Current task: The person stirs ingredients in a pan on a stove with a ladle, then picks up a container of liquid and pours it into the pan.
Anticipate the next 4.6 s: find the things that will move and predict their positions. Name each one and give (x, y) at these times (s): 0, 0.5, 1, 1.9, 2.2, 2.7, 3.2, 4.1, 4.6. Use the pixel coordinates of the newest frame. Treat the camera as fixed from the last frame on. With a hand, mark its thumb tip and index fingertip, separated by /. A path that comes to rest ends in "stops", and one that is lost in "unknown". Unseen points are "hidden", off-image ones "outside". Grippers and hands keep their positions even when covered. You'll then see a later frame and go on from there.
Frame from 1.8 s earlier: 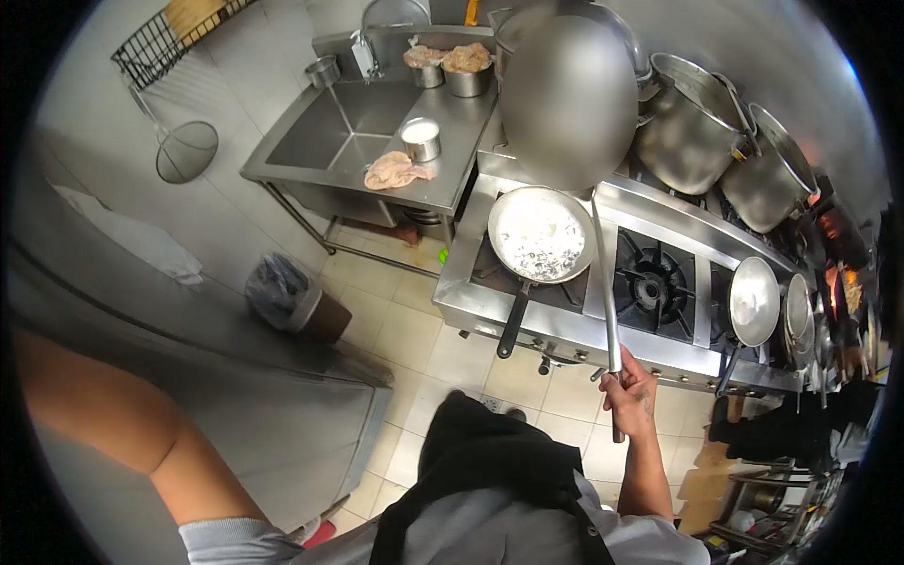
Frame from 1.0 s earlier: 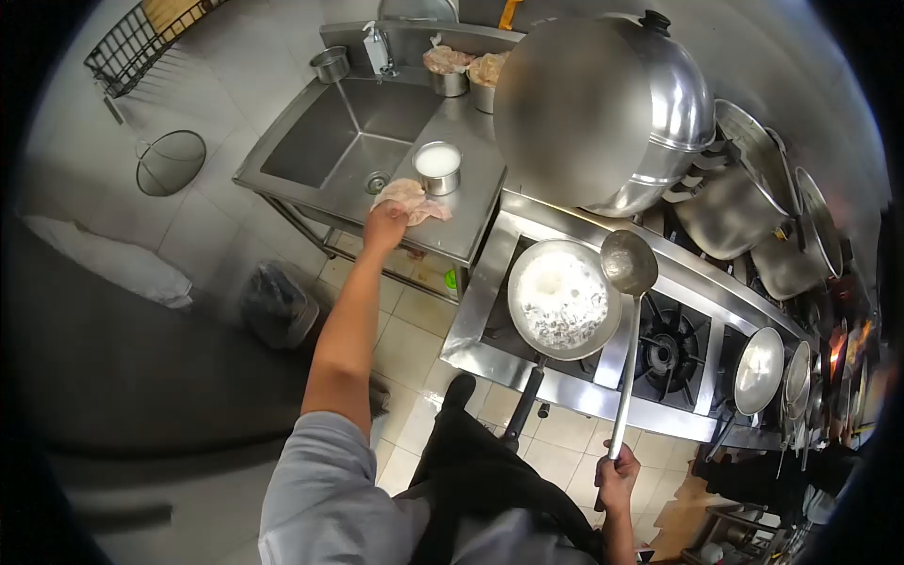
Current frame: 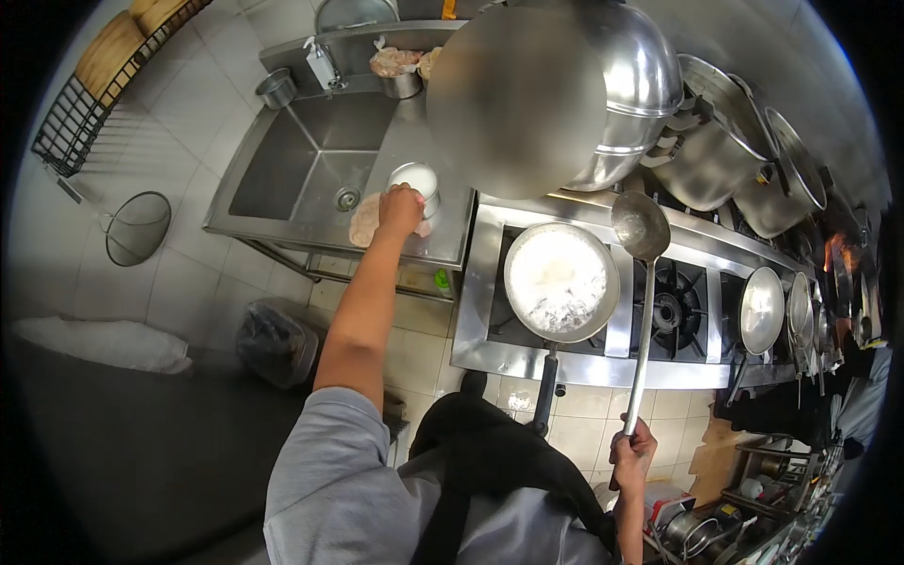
long-handled metal ladle: (647, 311) (658, 344) (630, 349) (598, 349) (610, 337) (619, 345) (594, 368) (612, 356) (589, 361)
small steel cup of white liquid: (415, 188) (421, 219) (426, 222) (421, 221) (414, 215) (411, 212) stops
left hand: (421, 205)/(421, 203) (423, 239)/(420, 237) (425, 226)/(422, 211) (423, 228)/(422, 197) (415, 218)/(414, 190) (414, 210)/(415, 184) (413, 203)/(414, 182) (400, 218)/(413, 186) (403, 217)/(413, 192)
right hand: (621, 436)/(621, 419) (628, 455)/(630, 438) (619, 445)/(623, 437) (606, 429)/(595, 417) (612, 429)/(604, 416) (602, 431)/(604, 420) (590, 424)/(579, 413) (590, 435)/(593, 435) (585, 434)/(577, 421)

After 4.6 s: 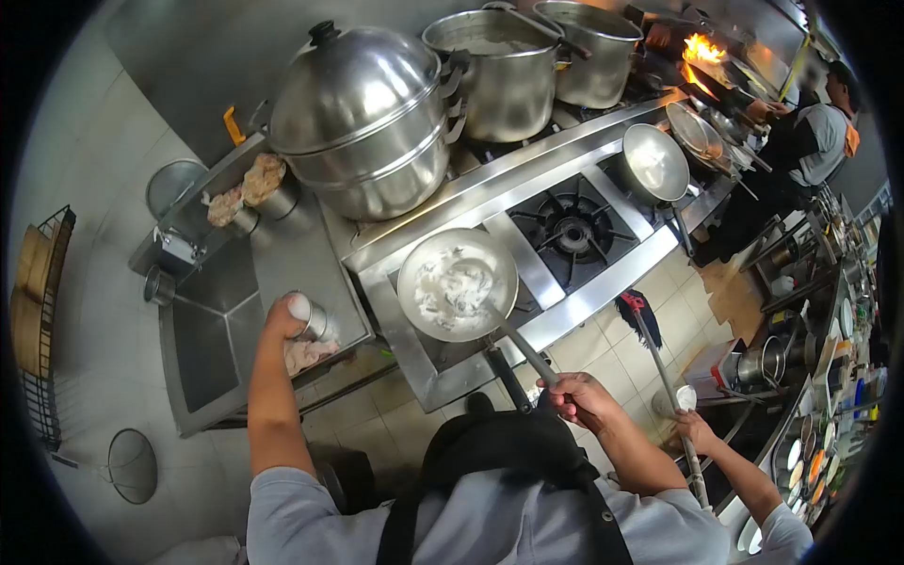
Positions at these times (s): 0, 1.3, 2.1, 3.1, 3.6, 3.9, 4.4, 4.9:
long-handled metal ladle: (508, 332) (502, 328) (519, 316) (516, 303) (509, 318) (495, 327) (510, 306) (516, 301)

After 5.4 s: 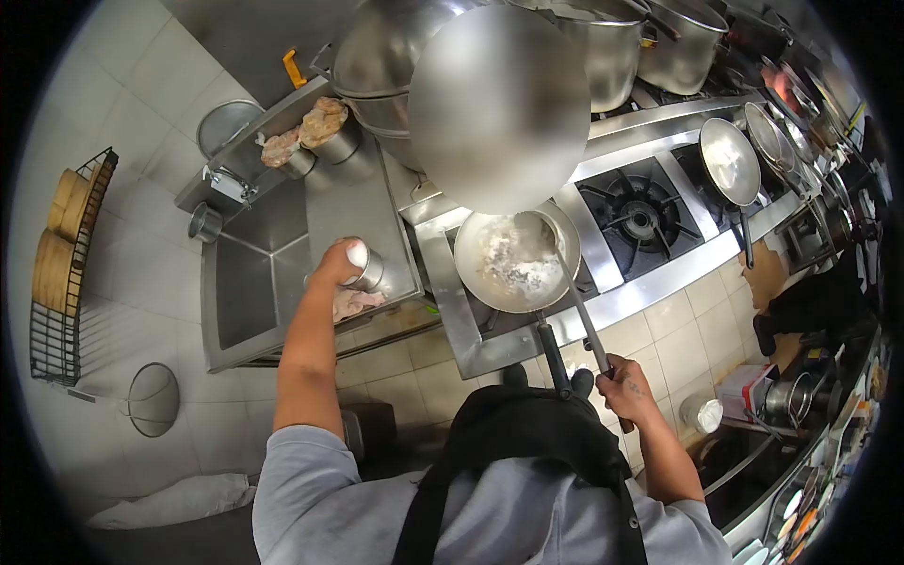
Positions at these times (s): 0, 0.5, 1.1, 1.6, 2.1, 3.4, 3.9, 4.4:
long-handled metal ladle: (576, 297) (561, 306) (583, 281) (591, 291) (601, 307) (585, 290) stops
left hand: (360, 273)/(356, 244) (357, 259)/(357, 242) (354, 273)/(356, 250) (354, 266)/(351, 242) (354, 256)/(353, 239) (356, 276)/(353, 244) (356, 263)/(355, 243) (346, 246)/(341, 246)
right hand: (601, 378)/(601, 379) (600, 383)/(589, 376) (613, 370)/(604, 359) (608, 372)/(614, 377) (615, 384)/(619, 390) (612, 376)/(606, 372) stops

